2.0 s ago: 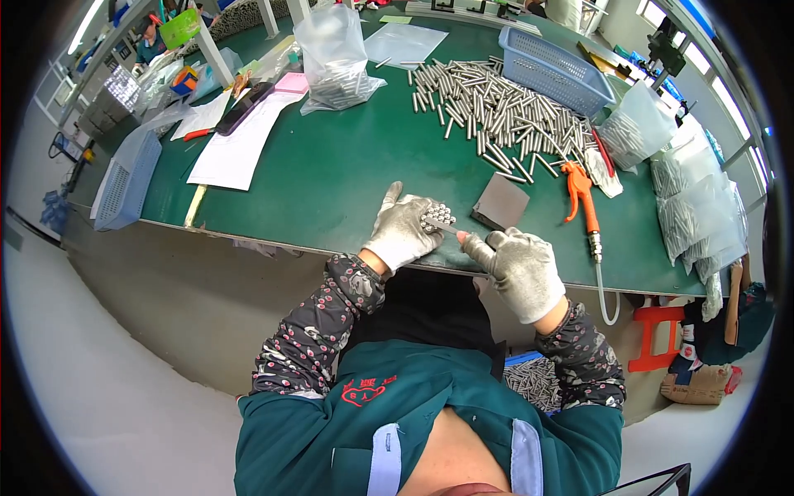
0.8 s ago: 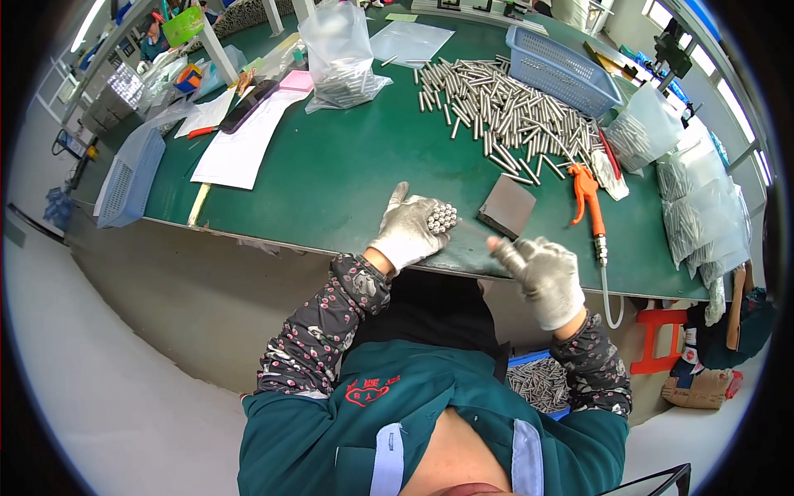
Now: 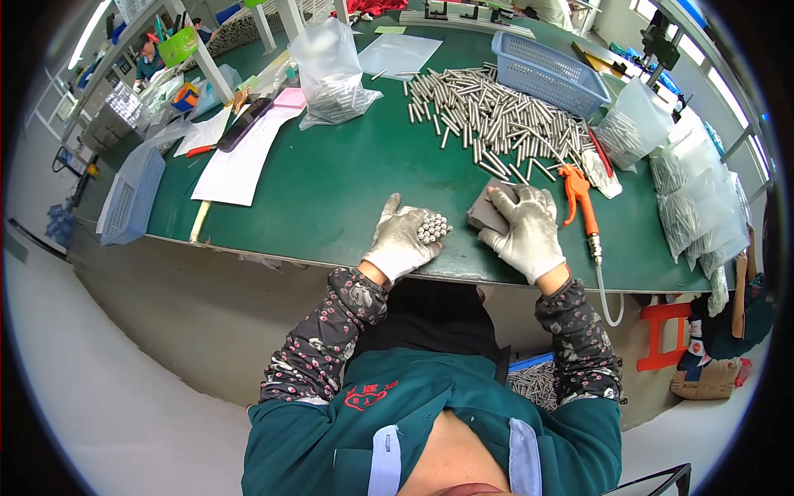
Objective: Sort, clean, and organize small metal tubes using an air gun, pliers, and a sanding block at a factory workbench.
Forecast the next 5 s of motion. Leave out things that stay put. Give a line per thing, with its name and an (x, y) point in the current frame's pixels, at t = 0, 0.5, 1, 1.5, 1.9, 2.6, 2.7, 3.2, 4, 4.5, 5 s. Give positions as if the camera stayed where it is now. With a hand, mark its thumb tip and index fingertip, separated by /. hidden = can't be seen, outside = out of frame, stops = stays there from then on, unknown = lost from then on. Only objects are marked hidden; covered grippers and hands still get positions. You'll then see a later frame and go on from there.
bundle of small metal tubes: (432, 228) (434, 229) (432, 230) (431, 229) (416, 231) (409, 225) (411, 223) (412, 227) (391, 233) (413, 228) (426, 335)
grey-brown sanding block: (493, 207) (474, 187) (463, 187) (493, 186) (495, 207) stops
right hand: (480, 240)/(489, 194) (456, 227)/(457, 196) (452, 223)/(452, 196) (474, 219)/(481, 183) (431, 248)/(432, 211) (417, 236)/(415, 206) (417, 234)/(417, 206) (419, 236)/(418, 208) (375, 246)/(388, 225) (408, 203)/(413, 204) (415, 309)/(408, 313)

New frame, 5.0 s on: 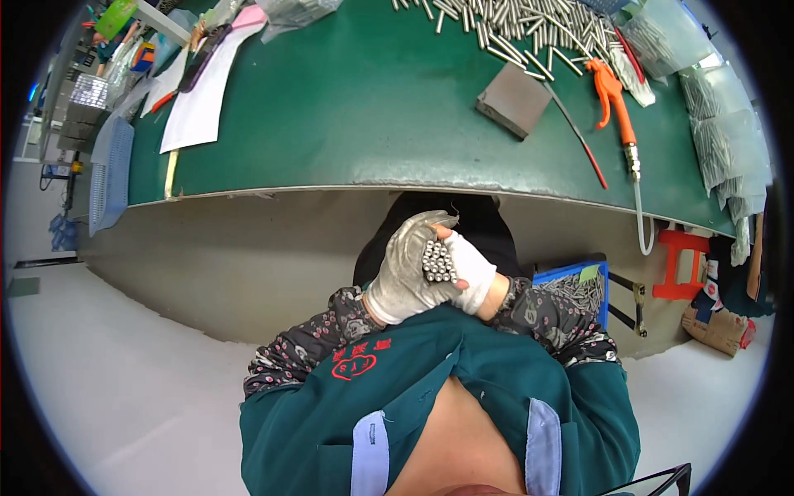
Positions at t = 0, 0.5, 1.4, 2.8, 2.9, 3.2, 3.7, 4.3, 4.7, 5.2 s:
bundle of small metal tubes: (437, 260) (446, 246) (449, 244) (415, 252) (415, 253) (424, 253) (423, 262) stops
orange air gun: (609, 93) (609, 93) (609, 93) (609, 93) (609, 93) (613, 91) (601, 231) (535, 285) (523, 283) (524, 277)
left hand: (469, 295)/(447, 229) (464, 273)/(455, 231) (464, 268)/(456, 230) (431, 265)/(425, 247) (431, 267)/(425, 248) (437, 268)/(434, 250) (435, 276)/(434, 258) (433, 280)/(437, 263) stops
right hand: (423, 228)/(414, 234) (439, 222)/(432, 229) (439, 221)/(432, 228) (592, 165)/(591, 162) (615, 135)/(618, 133) (618, 118)/(623, 118) (593, 276)/(579, 212) (552, 306)/(548, 290) (539, 300)/(547, 288) (539, 294)/(550, 282)

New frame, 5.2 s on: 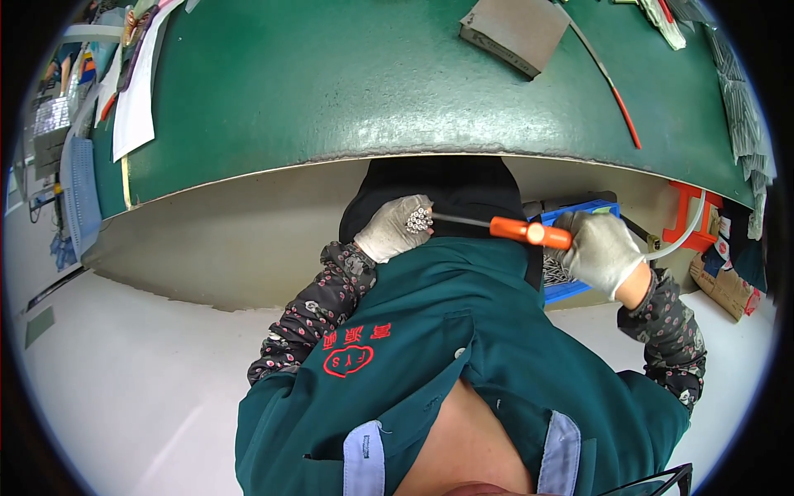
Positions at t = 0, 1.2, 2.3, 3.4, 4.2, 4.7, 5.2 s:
bundle of small metal tubes: (418, 219) (418, 221) (401, 194) (375, 50) (379, 39) (389, 44) (400, 46)
orange air gun: (531, 233) (535, 234) (659, 38) (652, 28) stops
red-handled pliers: (666, 11) (666, 11) (666, 11) outside (554, 45) (464, 105) (447, 109)
left hand: (427, 235)/(430, 218) (430, 236)/(431, 214) (423, 217)/(415, 196) (414, 78)/(397, 27) (417, 62)/(398, 19) (412, 59)/(398, 18) (418, 62)/(408, 21)
right hand: (549, 255)/(561, 239) (550, 256)/(560, 242) (663, 60)/(665, 57) (649, 2)/outside (561, 76)/(550, 39) (490, 126)/(472, 75) (468, 142)/(459, 100)

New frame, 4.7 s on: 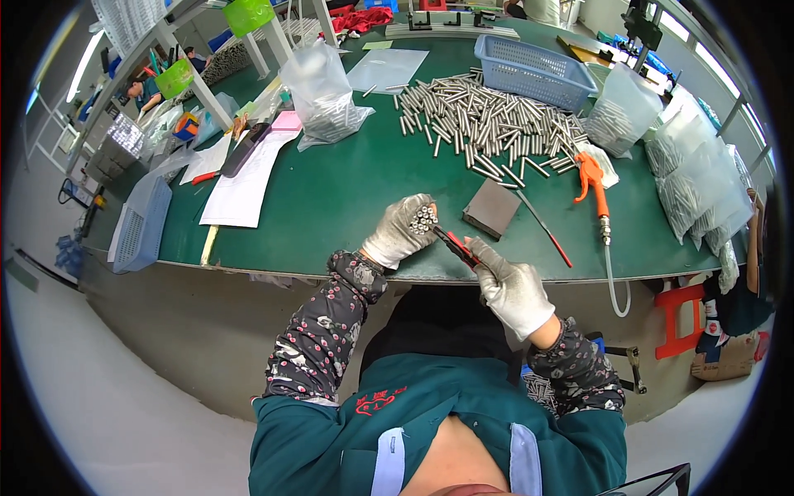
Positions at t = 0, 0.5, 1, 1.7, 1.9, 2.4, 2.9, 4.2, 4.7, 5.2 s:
bundle of small metal tubes: (423, 219) (429, 222) (435, 227) (432, 224) (423, 221) (419, 219) (419, 219) (416, 213) (402, 201) (283, 36)
red-handled pliers: (462, 250) (453, 256) (434, 283) (454, 252) (474, 266) (474, 227) (460, 224) (638, 199) (629, 200) (629, 200)
left hand: (435, 231)/(431, 203) (439, 233)/(436, 206) (443, 232)/(437, 210) (440, 241)/(438, 210) (437, 232)/(430, 203) (438, 233)/(432, 206) (438, 233)/(431, 208) (432, 231)/(425, 200) (425, 214)/(414, 195) (306, 43)/(298, 40)
right hand: (477, 269)/(469, 240) (465, 281)/(461, 257) (430, 281)/(421, 278) (457, 245)/(432, 241) (472, 273)/(455, 269) (486, 234)/(483, 216) (469, 230)/(469, 216) (641, 207)/(644, 199) (610, 215)/(612, 191) (506, 282)/(509, 281)

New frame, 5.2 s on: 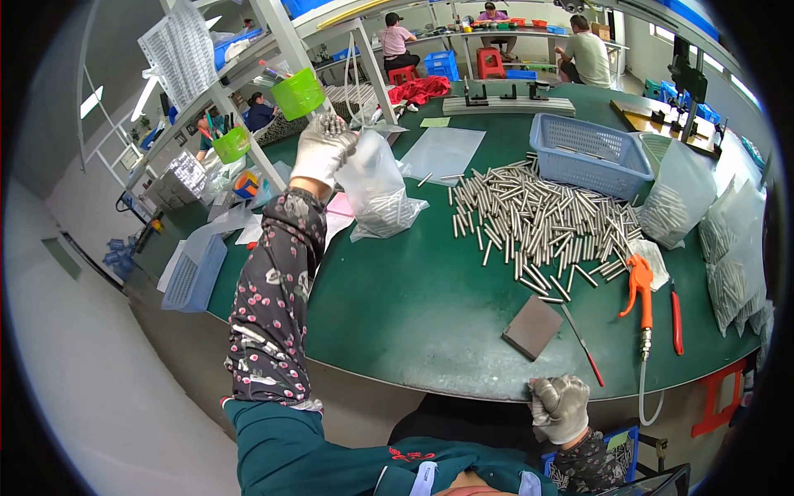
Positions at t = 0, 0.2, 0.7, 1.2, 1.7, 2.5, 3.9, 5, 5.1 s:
bundle of small metal tubes: (331, 124) (354, 139) hidden hidden hidden hidden hidden hidden hidden
thin red-handled file: (583, 343) (583, 343) (583, 343) (583, 343) (583, 343) (583, 343) (600, 331) stops
grey-brown sanding block: (532, 327) (532, 327) (532, 327) (532, 327) (532, 327) (532, 327) (533, 331) (360, 267) (360, 267)
clear plastic bag of metal tubes: (378, 188) (378, 188) (382, 189) (377, 188) (388, 196) (387, 172) (382, 179) stops
left hand: (355, 133)/(346, 129) (361, 144)/(358, 134) (351, 160)/(362, 149) (345, 196)/(354, 169) (334, 177)/(330, 172) (338, 176)/(345, 151) (515, 359)/(552, 301) (515, 292)/(525, 280) (513, 307)/(520, 293)
right hand: (536, 391)/(538, 391) (532, 394)/(537, 396) (564, 368)/(559, 355) (413, 166)/(377, 151) (422, 158)/(421, 156) (461, 159)/(449, 138) (604, 346)/(609, 347) (550, 312)/(555, 300) (551, 325)/(554, 317)

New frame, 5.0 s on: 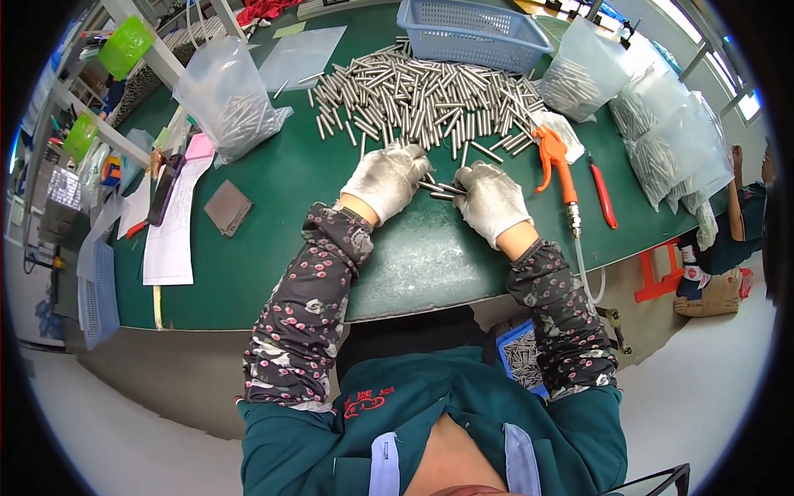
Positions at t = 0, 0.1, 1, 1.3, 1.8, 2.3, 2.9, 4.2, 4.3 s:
handful of small metal tubes: (439, 188) (439, 204) (415, 251) (418, 251) (420, 249) (420, 253) (414, 266) (404, 267) (404, 267)
left hand: (413, 185)/(422, 169) (414, 201)/(419, 184) (395, 243)/(395, 229) (384, 263)/(384, 257) (407, 281)/(406, 229) (377, 261)/(383, 235) (410, 292)/(409, 238) (370, 252)/(379, 224) (374, 251)/(382, 219)
right hand: (459, 199)/(462, 185) (464, 213)/(465, 203) (418, 263)/(421, 228) (427, 267)/(425, 228) (427, 279)/(427, 219) (437, 280)/(432, 222) (417, 284)/(420, 245) (460, 255)/(454, 227) (468, 250)/(464, 222)

